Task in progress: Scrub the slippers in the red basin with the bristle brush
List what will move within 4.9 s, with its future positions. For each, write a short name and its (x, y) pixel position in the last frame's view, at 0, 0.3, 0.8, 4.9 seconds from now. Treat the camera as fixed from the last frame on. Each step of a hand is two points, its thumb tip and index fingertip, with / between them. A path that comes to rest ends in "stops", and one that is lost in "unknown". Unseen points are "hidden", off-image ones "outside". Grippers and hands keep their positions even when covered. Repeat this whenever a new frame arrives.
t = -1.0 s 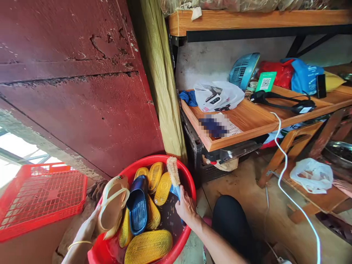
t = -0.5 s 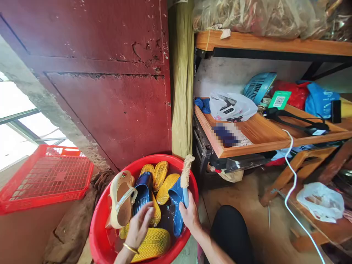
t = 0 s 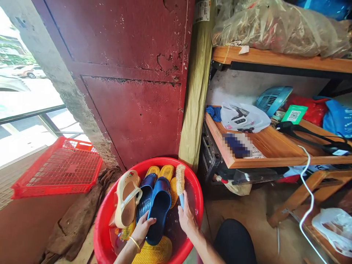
bristle brush with blue handle: (180, 183) (178, 194) (175, 199) (164, 210)
blue slide slipper: (159, 210) (159, 209) (165, 207) (163, 202)
left hand: (157, 218)/(153, 208) (160, 221)/(159, 212) (165, 209)/(166, 207) (160, 209)/(164, 207)
right hand: (181, 207)/(181, 193) (185, 219)/(182, 206) (179, 221)/(178, 210) (175, 234)/(170, 224)

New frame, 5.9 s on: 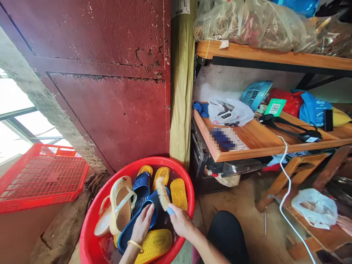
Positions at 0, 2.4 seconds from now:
bristle brush with blue handle: (163, 197) (151, 202)
blue slide slipper: (141, 220) (155, 205)
left hand: (151, 208)/(151, 207) (142, 198)/(149, 191)
right hand: (171, 219)/(166, 209) (165, 231)/(160, 213)

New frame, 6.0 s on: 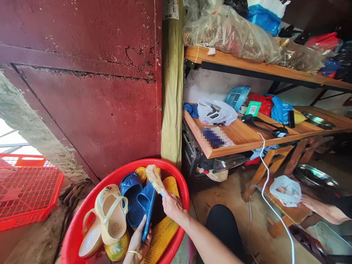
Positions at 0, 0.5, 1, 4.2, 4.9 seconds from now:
bristle brush with blue handle: (156, 180) (165, 188) (164, 186) (155, 206) (156, 202)
left hand: (149, 216)/(148, 221) (151, 221)/(145, 224) (153, 222)/(149, 219) (143, 222)/(141, 214) (143, 215)/(145, 209)
right hand: (165, 198)/(163, 188) (170, 205)/(168, 197) (169, 206)/(166, 196) (155, 219)/(153, 214) (165, 221)/(161, 209)

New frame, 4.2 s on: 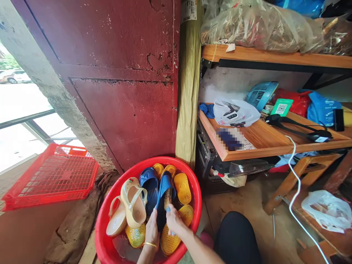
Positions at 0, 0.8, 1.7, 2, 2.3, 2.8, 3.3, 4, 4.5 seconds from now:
bristle brush with blue handle: (168, 201) (169, 198) (187, 198) (184, 197) (184, 197) (184, 197) (171, 206) (148, 221) (151, 231)
blue slide slipper: (163, 199) (164, 198) (154, 187) (150, 182) (139, 187) (119, 195) (118, 199) (119, 199) (119, 196)
right hand: (168, 214)/(166, 208) (177, 217)/(173, 205) (201, 220)/(194, 209) (196, 221)/(191, 210) (197, 221)/(191, 205) (197, 221)/(192, 204) unknown

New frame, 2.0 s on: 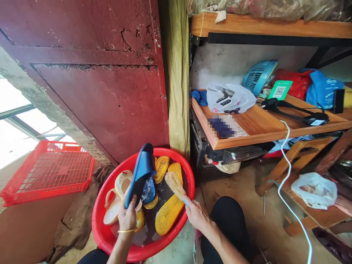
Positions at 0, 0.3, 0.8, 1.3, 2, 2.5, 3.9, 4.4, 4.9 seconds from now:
bristle brush with blue handle: (176, 186) (176, 186) (176, 186) (163, 195) (140, 210) (143, 219) (170, 184) (158, 209) (158, 197)
blue slide slipper: (140, 175) (130, 179) (111, 188) (111, 192) (112, 192) (110, 189) (100, 199) stops
blue slide slipper: (149, 190) (149, 190) (149, 190) (149, 190) (149, 190) (149, 190) (150, 183) (146, 186) (146, 181)

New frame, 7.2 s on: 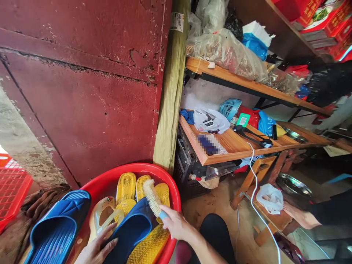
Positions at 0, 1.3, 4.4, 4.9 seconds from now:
bristle brush with blue handle: (153, 199) (145, 220) (151, 211) (153, 204)
blue slide slipper: hidden (111, 245) (136, 233) (139, 235)
right hand: (166, 220)/(161, 208) (162, 245)/(153, 227) (160, 240)/(155, 223) (162, 222)/(158, 208)

